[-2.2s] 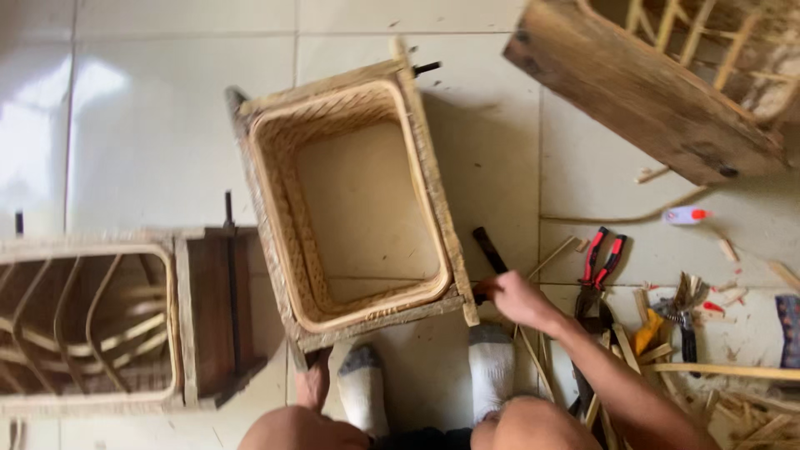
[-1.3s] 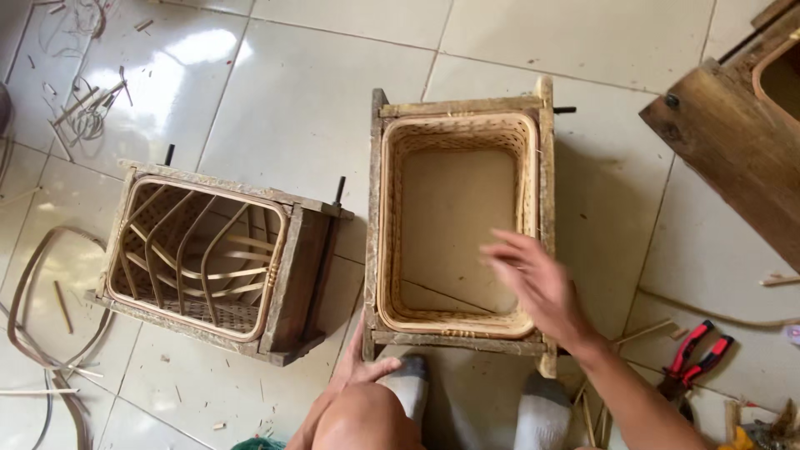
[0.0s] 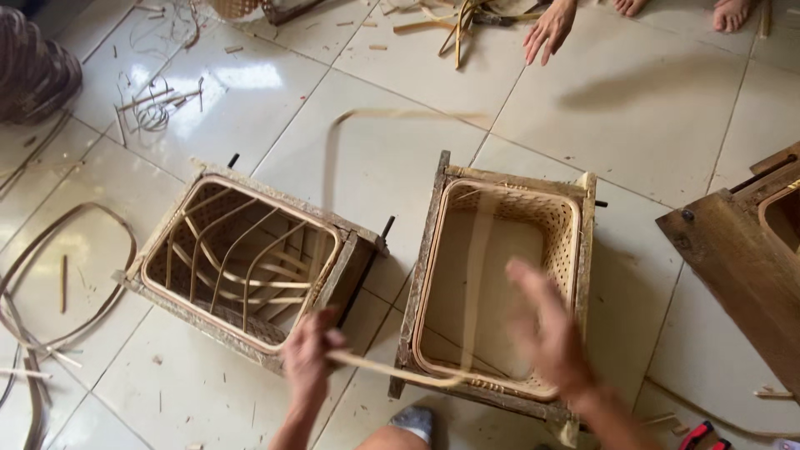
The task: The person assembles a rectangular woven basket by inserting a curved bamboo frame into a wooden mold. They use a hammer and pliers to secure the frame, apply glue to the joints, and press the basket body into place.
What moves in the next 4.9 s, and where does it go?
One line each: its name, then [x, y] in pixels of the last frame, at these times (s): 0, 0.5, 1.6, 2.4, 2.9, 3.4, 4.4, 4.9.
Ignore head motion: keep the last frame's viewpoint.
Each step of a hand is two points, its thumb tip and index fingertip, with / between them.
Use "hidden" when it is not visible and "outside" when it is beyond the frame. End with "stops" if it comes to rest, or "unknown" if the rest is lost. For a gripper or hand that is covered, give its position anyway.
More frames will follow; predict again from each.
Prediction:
pale wooden mold with unbraced woven basket: [500, 288] [511, 260] [604, 114] stops
rectangular bamboo hoop: [402, 244] [302, 237] [458, 17] stops
reddish wooden mold with bamboo-braced basket: [748, 256] [748, 256] [748, 256] outside outside [723, 288] [575, 276] [571, 283]
left hand: [316, 318]/[333, 313] [231, 339]/[251, 325] [482, 156]/[463, 138] [415, 347]/[412, 336] [445, 344]/[443, 335] [548, 283]/[572, 241] [503, 377]/[504, 340] [452, 361]/[508, 363]
right hand: [504, 305]/[511, 265] [455, 367]/[454, 325] [540, 402]/[565, 378] [700, 196]/[717, 216] [653, 262]/[681, 287] [594, 325]/[601, 338] [589, 389]/[590, 396] outside

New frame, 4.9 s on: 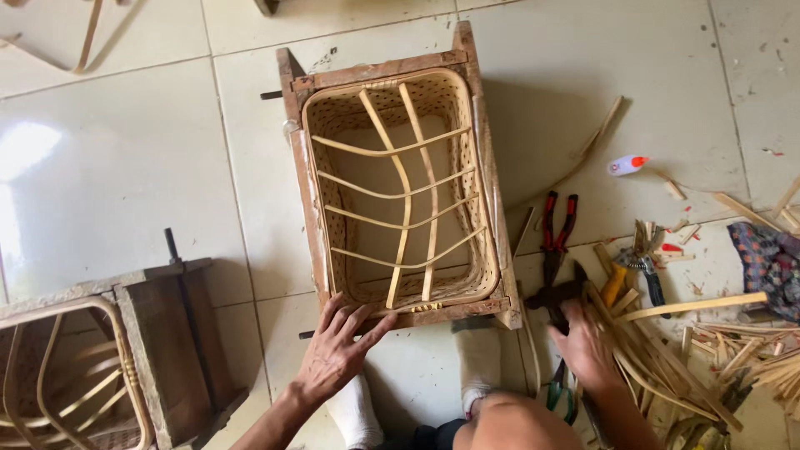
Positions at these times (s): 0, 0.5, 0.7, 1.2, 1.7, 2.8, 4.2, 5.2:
dark metal hammer: [560, 312] [612, 321] [579, 309] [530, 214] [508, 89] [331, 183] [526, 330] [560, 217]
left hand: [353, 343]/[393, 312] [363, 336]/[396, 311] [361, 334]/[393, 308] [341, 291]/[322, 259] [329, 250]/[319, 224] [327, 266]/[316, 244] [374, 338]/[374, 310] [380, 346]/[370, 312]
right hand: [549, 326]/[567, 306] [608, 321]/[600, 318] [575, 323]/[570, 310] [526, 218]/[520, 209] [482, 72]/[479, 76] [315, 188]/[313, 175] [515, 348]/[501, 314] [554, 232]/[561, 226]

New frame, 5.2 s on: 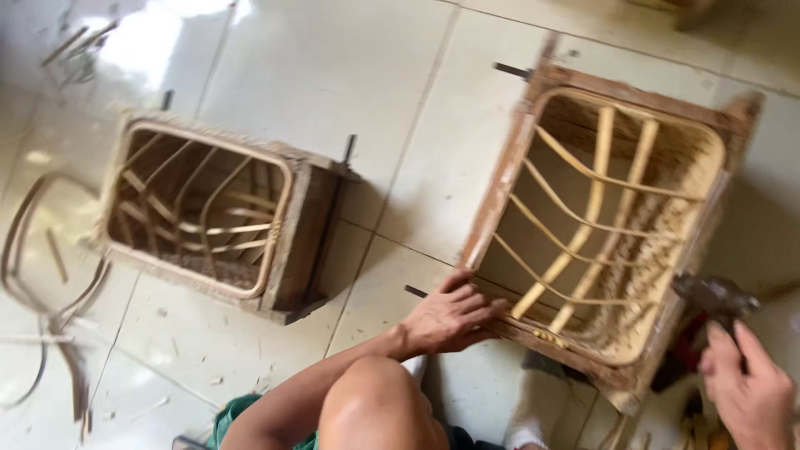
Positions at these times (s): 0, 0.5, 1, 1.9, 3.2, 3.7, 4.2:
reddish wooden mold with bamboo-braced basket: [600, 225] [576, 216] [604, 227] [592, 237] [601, 227] [593, 227] [596, 232]
dark metal hammer: [722, 325] [740, 336] [757, 347] [664, 443] [700, 435] stops
red and black pliers: [681, 350] [681, 350] [681, 350] [681, 350] [703, 359] [700, 342] [744, 315]
left hand: [495, 335]/[507, 301] [492, 341]/[501, 305] [490, 241]/[484, 212] [511, 221]/[502, 196] [502, 235]/[497, 196] [494, 229]/[484, 194] [502, 216]/[497, 192]

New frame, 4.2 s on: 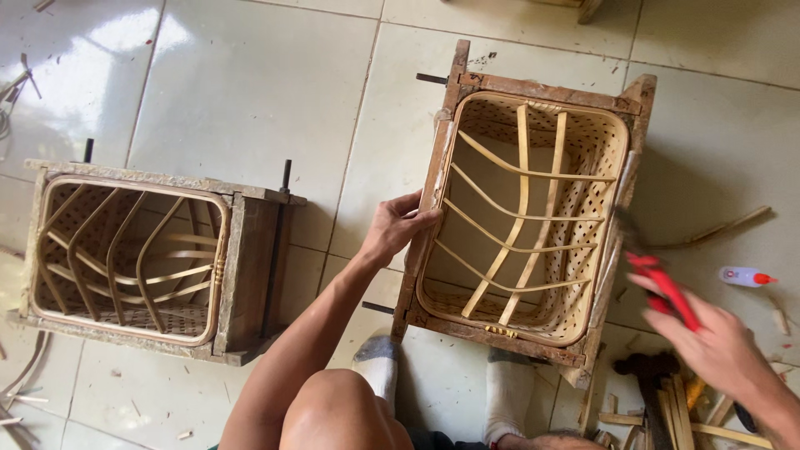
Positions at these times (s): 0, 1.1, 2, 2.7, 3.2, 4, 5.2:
reddish wooden mold with bamboo-braced basket: [525, 215] [515, 216] [524, 206] [529, 206] [519, 205] stops
red and black pliers: [652, 273] [488, 210] [483, 161] [480, 200] [491, 190] [564, 199] [675, 304]
left hand: [437, 213]/[431, 190] [431, 229]/[426, 204] [428, 260]/[408, 219] [427, 255]/[410, 221] [436, 199]/[435, 181] [426, 237]/[411, 207] [451, 319]/[441, 304]
right hand: [641, 313]/[635, 278] [523, 245]/[516, 240] [487, 186]/[520, 202] [492, 228]/[512, 237] [512, 223]/[526, 233] [571, 235]/[566, 227] [647, 400]/[664, 402]

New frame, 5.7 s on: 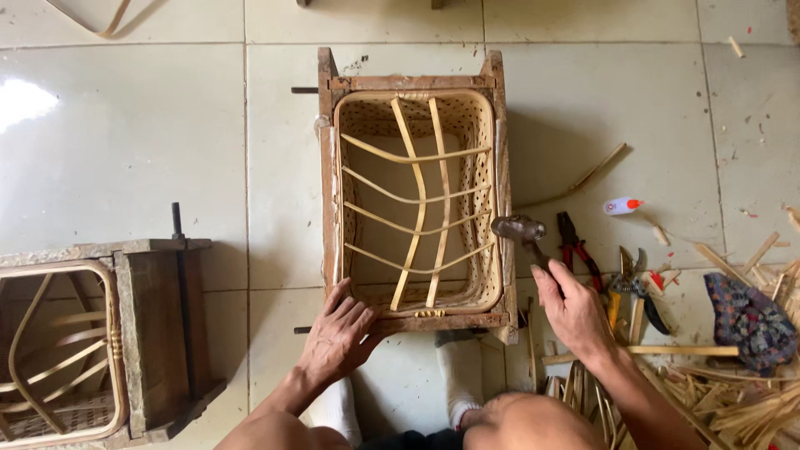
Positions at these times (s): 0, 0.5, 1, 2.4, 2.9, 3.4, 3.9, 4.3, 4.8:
dark metal hammer: [535, 252] [547, 163] [511, 106] [335, 196] [371, 259] [349, 284] [418, 323] [585, 329] [571, 322]
left hand: [382, 329]/[373, 316] [386, 333]/[376, 322] [388, 334]/[377, 321] [380, 347]/[368, 325] [318, 293]/[332, 277] [310, 297]/[334, 283] [318, 303]/[327, 291] [385, 344]/[376, 315] [374, 339]/[395, 312]
right hand: [544, 281]/[536, 276] [544, 183]/[538, 197] [508, 111]/[506, 129] [356, 203]/[359, 202] [399, 273]/[385, 248] [377, 303]/[360, 278] [446, 338]/[432, 305] [580, 349]/[592, 339] [566, 344]/[582, 332]

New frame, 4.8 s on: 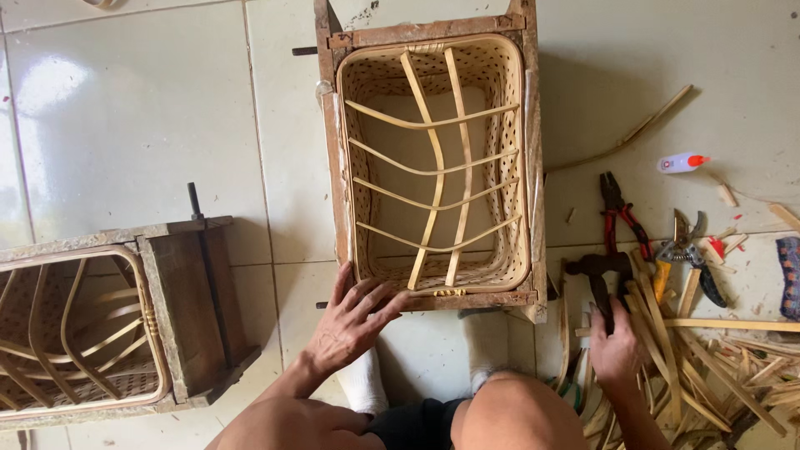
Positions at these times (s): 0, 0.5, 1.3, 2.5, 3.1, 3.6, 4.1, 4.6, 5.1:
reddish wooden mold with bamboo-braced basket: [434, 165] [424, 168] [440, 185] [409, 191] [436, 193] [434, 193] [433, 196] [439, 194] [440, 191]
red and black pliers: [619, 217] [619, 217] [619, 217] [610, 203] [632, 167] [589, 139] [459, 126] [439, 110] [438, 107]
black socket wrench: hidden [544, 279] [548, 348] [538, 333] [538, 333] hidden hidden hidden hidden
left hand: [385, 314]/[404, 289] [394, 312]/[395, 278] [404, 326]/[392, 302] [350, 101]/[322, 82] [337, 107]/[329, 106] [341, 108]/[311, 85] [361, 111]/[371, 55] [383, 94]/[396, 50] [386, 88]/[395, 48]
right hand: [594, 313]/[613, 299] [551, 314]/[562, 285] [556, 340]/[570, 329] [623, 231]/[639, 224] [624, 178]/[636, 189] [579, 161]/[572, 144] [466, 145]/[455, 153] [443, 122]/[438, 133] [444, 120]/[447, 133]

